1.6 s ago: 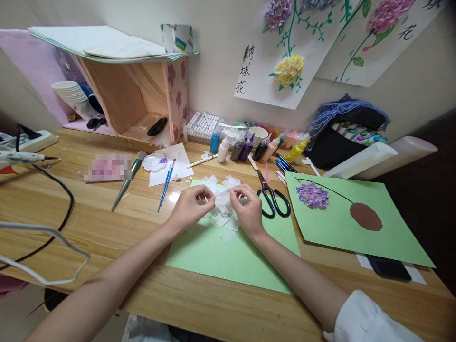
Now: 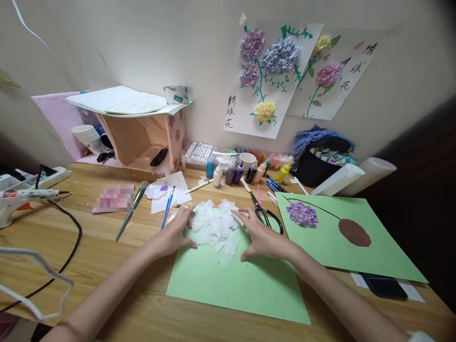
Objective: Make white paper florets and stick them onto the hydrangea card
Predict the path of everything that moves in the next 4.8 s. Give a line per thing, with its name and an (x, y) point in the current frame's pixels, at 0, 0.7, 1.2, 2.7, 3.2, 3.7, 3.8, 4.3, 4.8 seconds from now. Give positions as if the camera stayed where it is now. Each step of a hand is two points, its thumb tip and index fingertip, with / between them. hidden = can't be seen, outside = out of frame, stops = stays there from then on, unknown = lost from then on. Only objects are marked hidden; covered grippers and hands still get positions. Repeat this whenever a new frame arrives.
black scissors: (262, 213) (262, 213) (262, 213) (260, 208) (259, 193) (266, 198) stops
green hydrangea card: (341, 234) (341, 234) (341, 234) (341, 234) (341, 234) (340, 230) (340, 229) (307, 259) (221, 261)
pile of white paper squares: (215, 226) (222, 203) (220, 203) (232, 198) stops
left hand: (198, 245)/(198, 207) (196, 239)/(200, 210) (211, 219)/(210, 215) (242, 233)/(249, 234) (239, 232)/(246, 234) (279, 234)/(278, 223) (293, 228)/(286, 216) (241, 251)/(233, 232) (178, 228)/(178, 234)
right hand: (243, 260)/(232, 211) (249, 247)/(229, 239) (225, 224)/(213, 216) (259, 216)/(264, 211) (258, 196)/(266, 191) unknown

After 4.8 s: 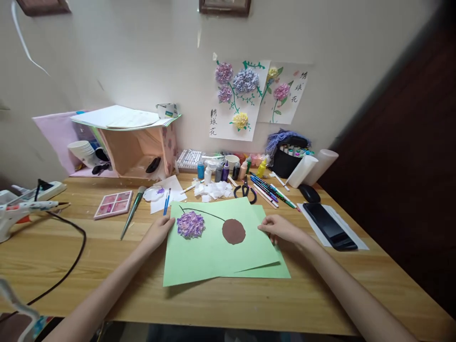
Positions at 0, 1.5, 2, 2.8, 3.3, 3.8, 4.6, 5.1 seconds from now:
green hydrangea card: (216, 237) (227, 234) stops
wooden craft stick: hidden hidden hidden hidden (282, 193) (242, 206) (252, 200) (257, 211)
white paper floret piece: hidden hidden (222, 176) (239, 224) (232, 218) (236, 221) (234, 215) (232, 218)
left hand: (178, 219)/(177, 226) (218, 181)/(218, 184) (225, 175)/(223, 178) (238, 221)/(237, 224) (232, 215)/(235, 219) (235, 217)/(237, 219) (229, 213)/(231, 217) (227, 217)/(229, 220)
right hand: (256, 228)/(262, 229) (257, 185)/(253, 185) (276, 193)/(277, 194) (272, 197)/(270, 197) (277, 195)/(277, 197) (238, 219)/(239, 219) (253, 210)/(248, 195) (260, 214)/(249, 217)

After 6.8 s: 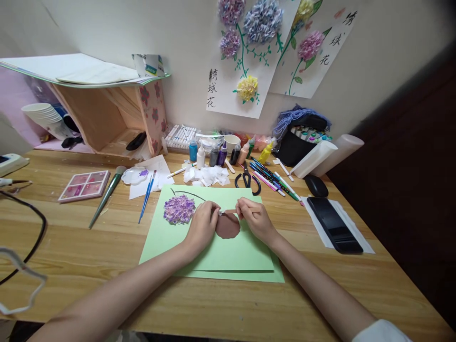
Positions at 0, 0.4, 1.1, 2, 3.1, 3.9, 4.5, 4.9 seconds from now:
wooden craft stick: (238, 211) (248, 206) (226, 212) (231, 210) (223, 210) (227, 208) (232, 206) (229, 207)
right hand: (239, 201)/(240, 217) (252, 193)/(246, 209) (227, 201)/(231, 216) (236, 192)/(236, 213) (218, 199)/(223, 212) (228, 187)/(233, 210) (235, 187)/(236, 206) (230, 190)/(234, 210)

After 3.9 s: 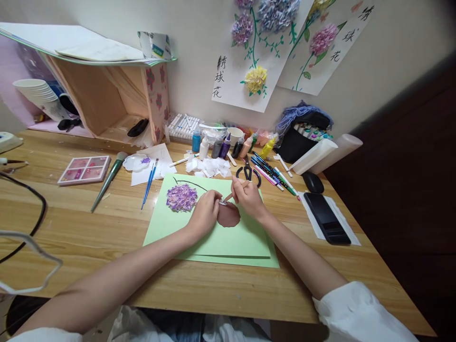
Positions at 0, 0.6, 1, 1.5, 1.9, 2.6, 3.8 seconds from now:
wooden craft stick: (230, 197) (235, 195) (232, 197) (236, 164) (235, 162) (245, 195) (244, 210)
right hand: (233, 177)/(236, 199) (239, 177)/(239, 196) (234, 180)/(237, 199) (241, 166)/(234, 170) (229, 168)/(226, 167) (232, 201)/(235, 200) (250, 202)/(242, 219)

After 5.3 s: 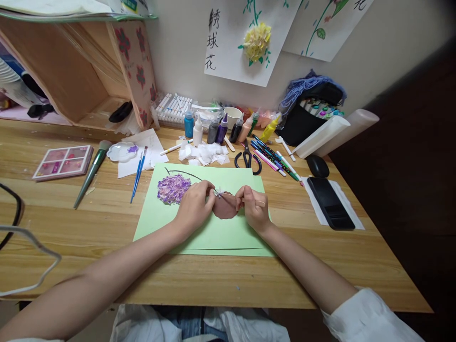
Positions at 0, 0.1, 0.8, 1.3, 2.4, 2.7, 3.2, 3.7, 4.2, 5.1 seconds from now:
wooden craft stick: (239, 199) (240, 200) (239, 197) (252, 195) (254, 193) (256, 195) (246, 204) (244, 199) (246, 203) (246, 195)
white paper floret piece: hidden hidden hidden hidden (209, 165) (223, 203) (219, 199) stops
left hand: (212, 192)/(215, 191) (212, 192)/(215, 191) (211, 191)/(215, 192) (209, 184)/(211, 184) (209, 163)/(207, 161) (219, 198)/(219, 192) (216, 196)/(218, 190) (211, 190)/(212, 189) (210, 192)/(213, 190) (213, 199)/(215, 192)
right hand: (246, 188)/(238, 206) (249, 188)/(239, 207) (244, 185)/(236, 205) (264, 181)/(247, 200) (267, 179)/(249, 196) (270, 181)/(252, 200) (253, 194)/(243, 214) (249, 186)/(239, 205) (253, 191)/(240, 211) (251, 178)/(240, 199)

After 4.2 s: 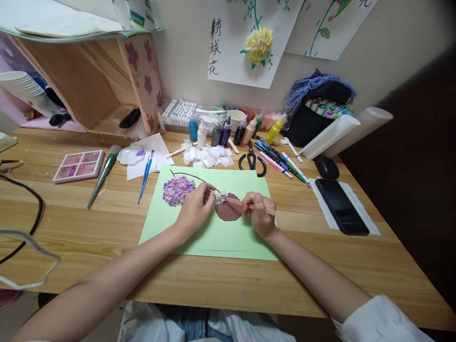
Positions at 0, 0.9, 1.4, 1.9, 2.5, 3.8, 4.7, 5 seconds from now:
wooden craft stick: (249, 205) (249, 197) (248, 207) (244, 207) (248, 194) (246, 196) (257, 190) (257, 190)
left hand: (214, 193)/(217, 192) (217, 201)/(219, 193) (216, 201)/(219, 193) (216, 201)/(219, 193) (216, 200)/(219, 193) (217, 200)/(219, 193) (209, 160)/(206, 160) (206, 156)/(202, 158)
right hand: (256, 193)/(244, 213) (254, 180)/(244, 201) (251, 197)/(244, 217) (241, 200)/(238, 216) (256, 178)/(245, 198) (247, 181)/(239, 201) (269, 176)/(255, 193) (268, 175)/(254, 193)

